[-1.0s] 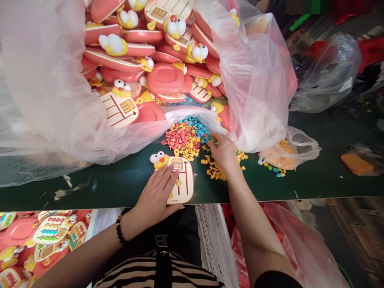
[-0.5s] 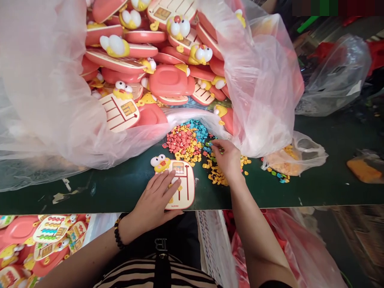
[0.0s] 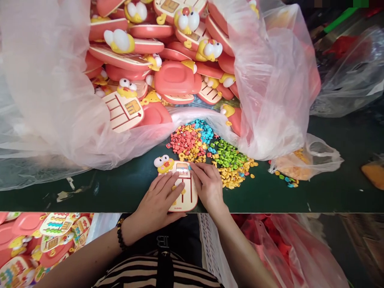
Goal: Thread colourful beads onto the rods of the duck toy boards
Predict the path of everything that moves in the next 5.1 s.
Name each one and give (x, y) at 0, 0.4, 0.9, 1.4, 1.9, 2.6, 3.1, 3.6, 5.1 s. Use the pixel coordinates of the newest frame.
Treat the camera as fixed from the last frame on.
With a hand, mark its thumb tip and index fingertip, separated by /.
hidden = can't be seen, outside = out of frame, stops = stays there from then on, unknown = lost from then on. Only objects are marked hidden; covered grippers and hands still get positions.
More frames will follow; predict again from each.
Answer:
blue bead: (190, 168) (189, 174) (189, 175) (182, 181) (181, 200) stops
blue bead: hidden hidden hidden hidden hidden (186, 169) (184, 174) (182, 178) hidden
left hand: (183, 210)/(183, 185) (184, 214)/(186, 194) (185, 216)/(185, 180) (188, 209)/(182, 179) (186, 211)/(180, 184) (187, 207)/(182, 183) (190, 209)/(186, 179) (189, 211)/(186, 182) (186, 208)/(184, 187)
right hand: (192, 170)/(187, 162) (193, 177)/(187, 169) (192, 177)/(187, 170) (184, 189)/(177, 179) (209, 145)/(208, 146) (186, 174)/(183, 165) (213, 153)/(209, 149) (219, 152)/(211, 149) (187, 180)/(181, 175)

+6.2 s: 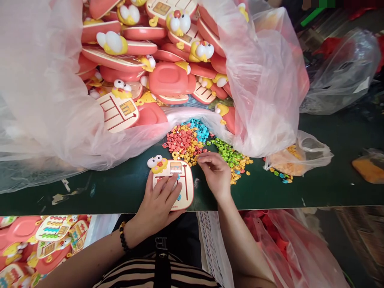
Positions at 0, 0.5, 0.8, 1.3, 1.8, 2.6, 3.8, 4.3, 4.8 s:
green bead: hidden hidden hidden hidden hidden hidden (183, 176) (186, 189) (186, 189)
right hand: (201, 158)/(197, 161) (187, 167)/(180, 163) (185, 174)/(179, 167) (186, 184)/(176, 175) (212, 156)/(207, 155) (192, 170)/(190, 171) (189, 170)/(186, 169) (207, 145)/(205, 144) (184, 168)/(178, 168)

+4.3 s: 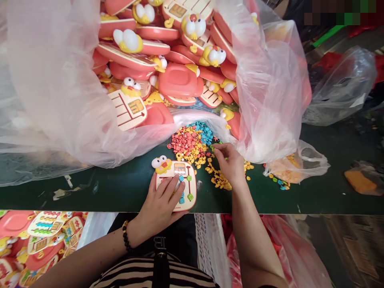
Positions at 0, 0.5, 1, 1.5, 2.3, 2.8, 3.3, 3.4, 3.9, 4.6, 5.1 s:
green bead: hidden (186, 166) (188, 185) stops
green bead: hidden hidden hidden (186, 165) (187, 173) (187, 179) stops
small yellow piece: hidden hidden hidden hidden hidden (250, 180) (227, 178) (212, 177) (191, 171) (186, 169) hidden
left hand: (188, 207)/(185, 184) (188, 206)/(185, 183) (188, 207)/(185, 184) (187, 206)/(185, 183) (186, 206)/(185, 185) (186, 207)/(186, 186) (186, 206)/(186, 185) (186, 208)/(185, 186) (181, 211)/(181, 189) stops
right hand: (212, 149)/(210, 148) (189, 171)/(183, 170) (212, 146)/(209, 146) (190, 169)/(184, 166) (183, 181)/(181, 165) (257, 179)/(254, 177) (230, 179)/(226, 174) (214, 178)/(211, 173) (192, 171)/(189, 168) (187, 169)/(182, 166) (193, 175)/(181, 164)

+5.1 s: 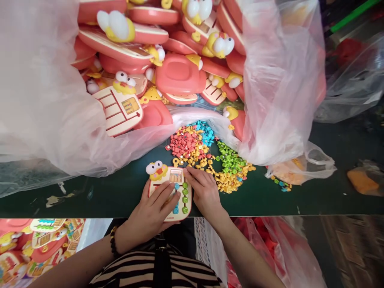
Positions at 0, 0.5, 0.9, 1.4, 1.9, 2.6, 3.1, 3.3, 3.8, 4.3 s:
duck toy board: (171, 192) (171, 196) (171, 197) (173, 194) (137, 224) hidden hidden hidden hidden hidden
duck toy board: (121, 109) (121, 109) (121, 109) (121, 109) (121, 109) (123, 106) (198, 218) (167, 220) (169, 201) (173, 197)
blue bead: (176, 210) (176, 210) (176, 210) (176, 210) (138, 251) hidden hidden hidden hidden hidden
blue bead: (179, 203) (179, 203) (179, 203) (162, 220) (139, 241) hidden hidden hidden hidden hidden
blue bead: (177, 186) (177, 186) (177, 186) (177, 186) (140, 219) hidden hidden hidden hidden hidden
green bead: (185, 210) (185, 210) (185, 210) (185, 210) (152, 246) hidden hidden hidden hidden hidden
green bead: (185, 200) (185, 200) (185, 200) (185, 200) (153, 236) hidden hidden hidden hidden hidden
green bead: (185, 192) (185, 192) (185, 192) (185, 192) (153, 224) hidden hidden hidden hidden hidden
green bead: (185, 186) (185, 186) (185, 186) (185, 186) (154, 215) hidden hidden hidden hidden hidden
left hand: (179, 220)/(180, 196) (178, 222)/(179, 199) (179, 222)/(180, 198) (180, 220)/(180, 196) (136, 250)/(138, 237) (102, 238)/(104, 249) unknown
right hand: (193, 181)/(181, 170) (192, 183)/(180, 176) (186, 178)/(181, 175) (182, 177)/(185, 174) (175, 173)/(173, 167) (118, 103)/(133, 100) (209, 181)/(199, 167) (180, 193)/(173, 184) (187, 151)/(181, 144) (180, 156)/(178, 152)

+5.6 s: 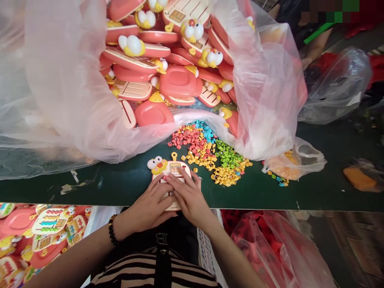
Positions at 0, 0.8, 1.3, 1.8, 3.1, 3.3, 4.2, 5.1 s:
red bead: hidden hidden (194, 157) (189, 163) (183, 178) (164, 177) hidden (164, 197)
left hand: (175, 210)/(180, 199) (182, 207)/(170, 174) (180, 207)/(171, 178) (180, 207)/(172, 178) (180, 209)/(173, 182) (179, 207)/(172, 183) (177, 205)/(172, 188) (177, 205)/(170, 187)
right hand: (180, 189)/(170, 176) (204, 154)/(198, 155) (194, 156)/(193, 155) (201, 164)/(193, 160) (186, 177)/(180, 178) (172, 173)/(168, 170) (182, 193)/(182, 175) (175, 179)/(166, 173)

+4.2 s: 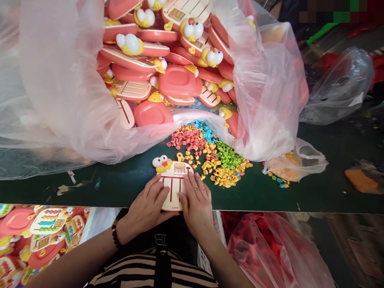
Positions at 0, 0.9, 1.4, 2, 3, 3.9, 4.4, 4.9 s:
left hand: (175, 207)/(170, 189) (174, 207)/(168, 188) (179, 208)/(174, 181) (177, 209)/(173, 189) (175, 206)/(169, 189) (173, 207)/(165, 185) (180, 207)/(178, 183) (181, 207)/(177, 183)
right hand: (180, 194)/(180, 176) (172, 179)/(163, 174) (198, 152)/(196, 147) (189, 167)/(183, 163) (190, 170)/(184, 163) (183, 175)/(176, 169) (202, 167)/(200, 160) (188, 166)/(183, 159)

